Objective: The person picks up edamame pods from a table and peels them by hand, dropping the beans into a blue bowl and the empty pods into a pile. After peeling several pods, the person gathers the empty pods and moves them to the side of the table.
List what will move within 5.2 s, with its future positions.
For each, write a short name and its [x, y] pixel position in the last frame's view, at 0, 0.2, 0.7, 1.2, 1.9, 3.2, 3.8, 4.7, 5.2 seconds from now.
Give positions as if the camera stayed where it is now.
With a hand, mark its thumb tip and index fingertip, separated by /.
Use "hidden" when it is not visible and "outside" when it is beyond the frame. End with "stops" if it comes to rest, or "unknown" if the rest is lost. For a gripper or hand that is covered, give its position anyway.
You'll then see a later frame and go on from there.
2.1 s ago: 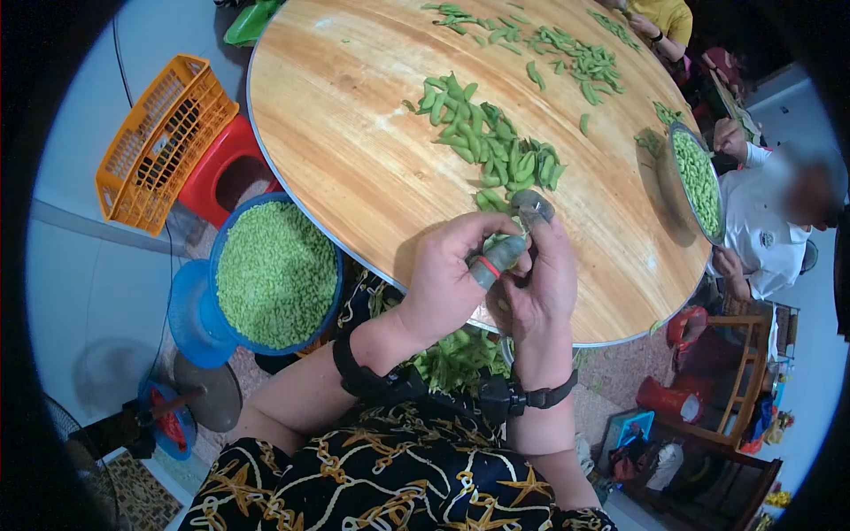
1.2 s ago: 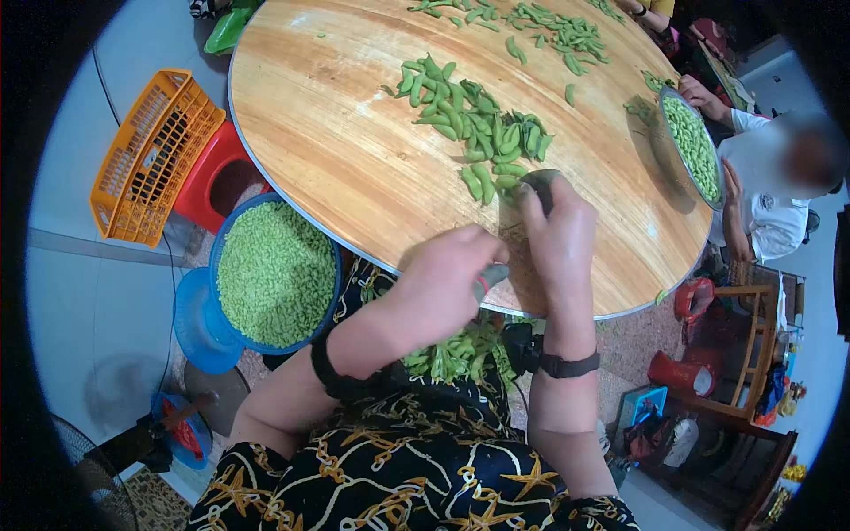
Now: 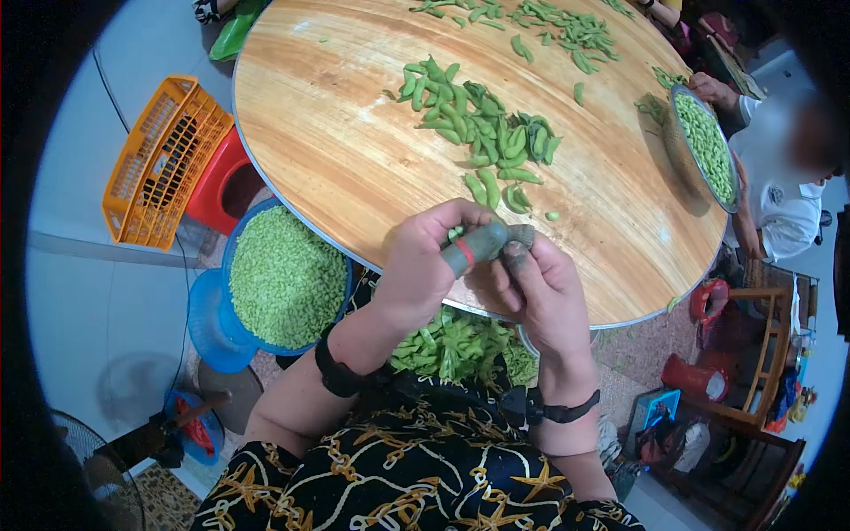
green edamame pod: [499, 244] [493, 254] [485, 263] hidden hidden hidden hidden hidden hidden
curved green edamame pod: [511, 200] [511, 200] [511, 200] [509, 199] [500, 241] [488, 274] [513, 301] hidden hidden
short green edamame pod: [522, 196] [522, 196] [522, 196] [522, 196] [522, 196] [522, 196] [522, 196] [524, 233] [492, 261]
left hand: [489, 227]/[489, 225] [482, 251]/[488, 244] [471, 264]/[493, 251] [464, 225]/[488, 251] [495, 244]/[503, 239] [477, 274]/[499, 240] [486, 302]/[502, 278] [494, 260]/[500, 223] [490, 249]/[487, 245]
right hand: [514, 245]/[499, 268] [507, 251]/[493, 267] [557, 219]/[568, 218] [516, 217]/[531, 213] [516, 265]/[498, 284] [512, 277]/[492, 282] [509, 264]/[506, 246] [541, 223]/[531, 221] [525, 263]/[500, 291]

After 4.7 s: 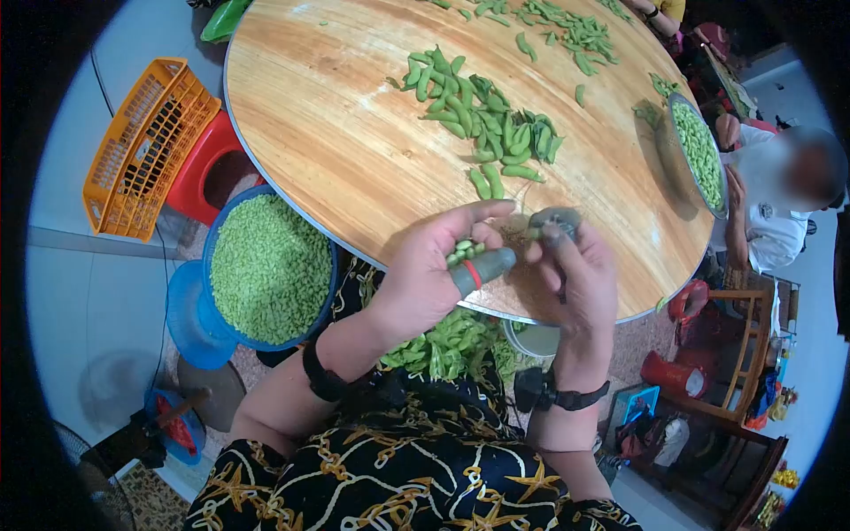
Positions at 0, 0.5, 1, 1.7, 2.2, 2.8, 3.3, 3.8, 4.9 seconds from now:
short green edamame pod: [535, 232] [508, 260] [513, 280] [495, 265] [432, 258] hidden hidden hidden hidden
green edamame pod: [479, 183] [479, 183] [479, 183] [479, 183] [480, 187] [508, 271] [524, 283] [525, 278] hidden
left hand: [504, 258]/[510, 221] [503, 247]/[498, 243] [517, 270]/[512, 270] [481, 263]/[476, 231] [435, 235]/[444, 227] [500, 266]/[509, 249] [523, 281]/[514, 272] [524, 281]/[520, 259] [248, 244]/[254, 237]
right hand: [551, 223]/[540, 220] [538, 263]/[511, 290] [524, 279]/[504, 292] [513, 268]/[494, 278] [490, 202]/[505, 203] [524, 276]/[504, 271] [527, 289]/[516, 304] [529, 282]/[516, 286] [456, 369]/[448, 361]

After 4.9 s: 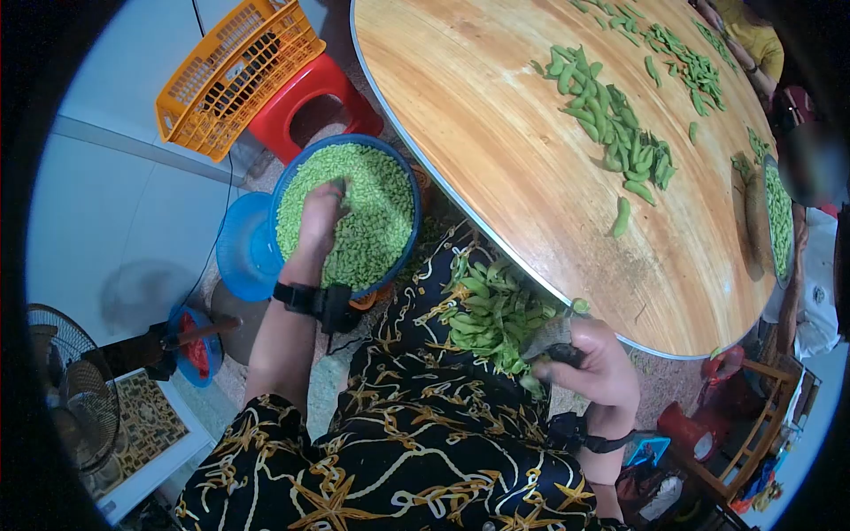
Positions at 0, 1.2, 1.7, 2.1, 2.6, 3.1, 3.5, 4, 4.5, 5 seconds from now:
long green edamame pod: [620, 216] [607, 238] [604, 263] [605, 246] [606, 241] hidden hidden hidden hidden hidden
green edamame pod: hidden hidden hidden hidden [643, 209] [643, 216] [643, 216] [641, 207] [627, 303] [624, 312]
left hand: [338, 185]/[346, 181] [632, 266]/[619, 255] [619, 281]/[606, 266] [621, 262]/[621, 249] [603, 245]/[625, 226] [591, 304]/[630, 246] [605, 309]/[613, 301] [601, 228]/[613, 210] [640, 301]/[651, 278] [639, 304]/[640, 292]
right hand: [548, 362]/[543, 352] [643, 299]/[615, 298] [626, 290]/[608, 291] [632, 265]/[617, 263] [660, 210]/[669, 198] [622, 298]/[635, 278] [643, 300]/[644, 275] [646, 221]/[656, 227] [652, 317]/[636, 333] [648, 336]/[627, 355]

